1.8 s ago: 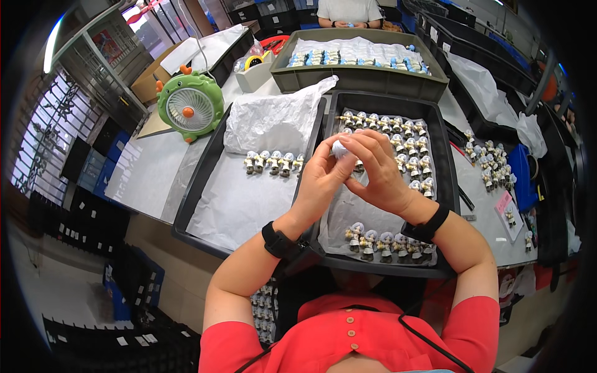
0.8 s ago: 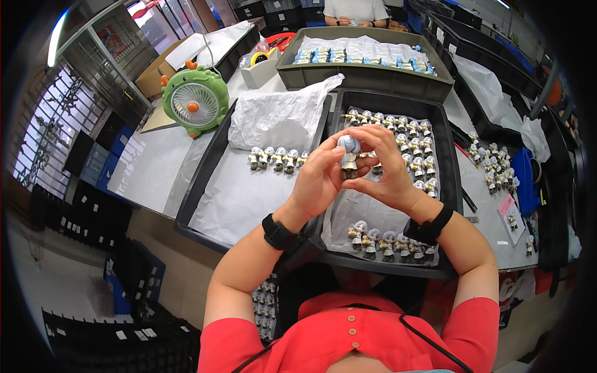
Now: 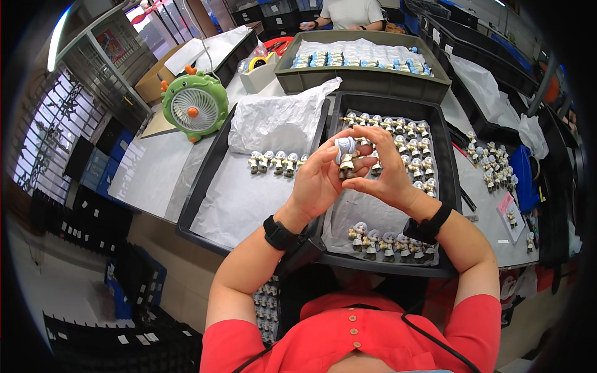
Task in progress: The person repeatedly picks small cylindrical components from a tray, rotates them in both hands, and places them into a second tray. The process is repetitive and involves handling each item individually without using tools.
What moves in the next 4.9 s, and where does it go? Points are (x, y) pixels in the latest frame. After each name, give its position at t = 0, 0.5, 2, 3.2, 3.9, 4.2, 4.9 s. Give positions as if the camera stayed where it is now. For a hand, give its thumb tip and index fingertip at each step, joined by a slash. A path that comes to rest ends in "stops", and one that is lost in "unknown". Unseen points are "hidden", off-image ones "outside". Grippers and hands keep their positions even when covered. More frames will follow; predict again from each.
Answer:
small white and gold figurine with pale blue head: (346, 156) (346, 158) (300, 126) (243, 157) stops
small white and gold figurine with pale blue head: (418, 186) (418, 186) hidden (414, 166) (349, 140) (343, 162) (350, 160)
left hand: (334, 147)/(355, 131) (334, 148)/(357, 131) (306, 129)/(305, 114) (240, 145)/(236, 139) (349, 142)/(348, 129) (346, 154)/(345, 146) (337, 148)/(350, 140)
right hand: (345, 186)/(358, 127) (345, 191)/(357, 128) (360, 161)/(360, 138) (416, 195)/(417, 180) (351, 152)/(350, 132) (344, 166)/(345, 149) (349, 185)/(352, 139)

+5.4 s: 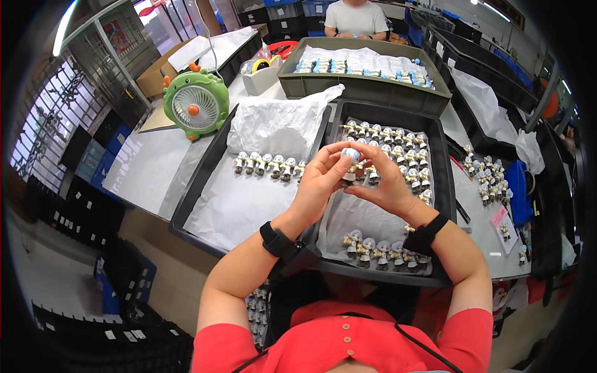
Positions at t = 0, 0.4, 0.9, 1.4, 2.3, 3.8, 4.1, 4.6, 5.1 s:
left hand: (345, 156)/(351, 145) (343, 154)/(352, 143) (353, 168)/(350, 143) (359, 172)/(355, 155) (349, 169)/(364, 157) (346, 158)/(366, 153) (348, 162)/(362, 150) (356, 173)/(352, 146) (358, 172)/(348, 150)

